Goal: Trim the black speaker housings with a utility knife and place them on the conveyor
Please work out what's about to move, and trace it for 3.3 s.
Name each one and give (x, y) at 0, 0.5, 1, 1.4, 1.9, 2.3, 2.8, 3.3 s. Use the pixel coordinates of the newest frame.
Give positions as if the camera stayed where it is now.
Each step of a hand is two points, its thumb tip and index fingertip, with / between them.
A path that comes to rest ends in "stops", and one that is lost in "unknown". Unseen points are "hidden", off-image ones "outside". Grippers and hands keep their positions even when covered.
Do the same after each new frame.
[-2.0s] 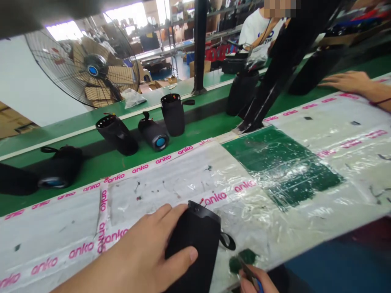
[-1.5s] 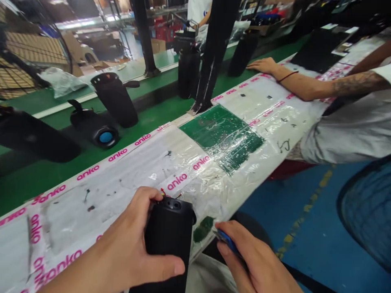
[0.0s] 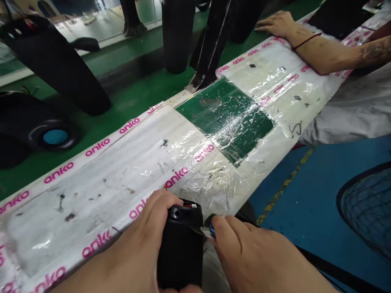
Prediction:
black speaker housing: (181, 247) (176, 255) (205, 275) outside (170, 276) (174, 270) (176, 268) (184, 275)
blue utility knife: (211, 233) (231, 244) (256, 256) (239, 280) (216, 258) (207, 256) (206, 254) (214, 249)
left hand: (193, 249)/(187, 205) (186, 271)/(173, 212) (195, 267)/(172, 207) outside/(187, 215) (177, 268)/(180, 219) (179, 268)/(184, 217) (180, 271)/(182, 218) (191, 267)/(191, 222)

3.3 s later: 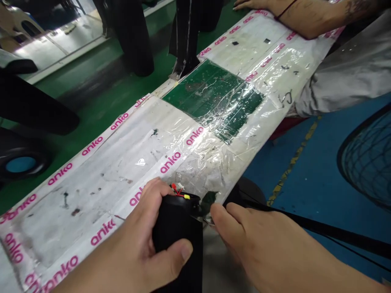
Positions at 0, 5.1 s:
blue utility knife: (211, 223) (194, 227)
left hand: (186, 237)/(182, 198) (137, 215)/(155, 191)
right hand: (238, 235)/(205, 213) (196, 225)/(181, 211)

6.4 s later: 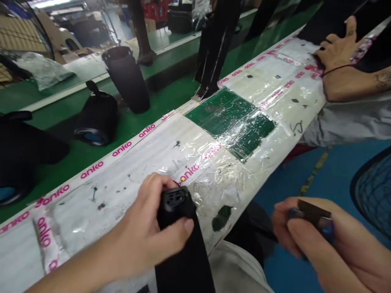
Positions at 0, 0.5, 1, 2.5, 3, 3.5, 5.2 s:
black speaker housing: (182, 243) (211, 241) (183, 253) (188, 261) (187, 257) (194, 256) (190, 250)
blue utility knife: hidden (264, 231) hidden (227, 235) (221, 233) (224, 225) (228, 243)
left hand: (186, 225)/(178, 194) (200, 236)/(196, 192) (186, 256)/(182, 225) (202, 252)/(184, 229) (201, 254)/(183, 230) (207, 247)/(190, 233) (203, 262)/(192, 219)

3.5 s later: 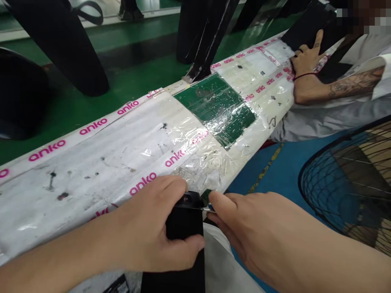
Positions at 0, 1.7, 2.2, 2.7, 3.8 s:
black speaker housing: (180, 243) (176, 236) (181, 226) (180, 225) (194, 235)
blue utility knife: (210, 208) (214, 226) (210, 216) (209, 220) (237, 218)
left hand: (194, 231)/(177, 219) (190, 247)/(178, 205) (191, 252)/(178, 204) (191, 252)/(177, 204) (189, 237)/(176, 176)
right hand: (225, 216)/(220, 225) (213, 229)/(200, 211) (222, 217)/(204, 204) (216, 216)/(206, 209) (215, 225)/(215, 203)

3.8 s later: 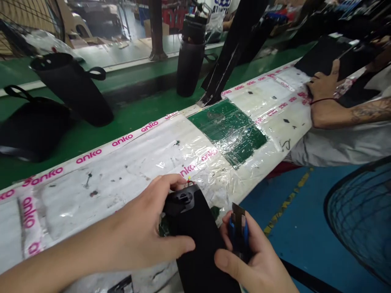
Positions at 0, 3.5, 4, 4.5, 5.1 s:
black speaker housing: hidden (145, 232) (181, 222) (209, 230) (212, 229)
blue utility knife: (239, 234) hidden hidden hidden (235, 228)
left hand: (192, 241)/(185, 186) (137, 221)/(134, 179) (191, 215)/(171, 179) (217, 251)/(205, 218) (234, 261)/(214, 217)

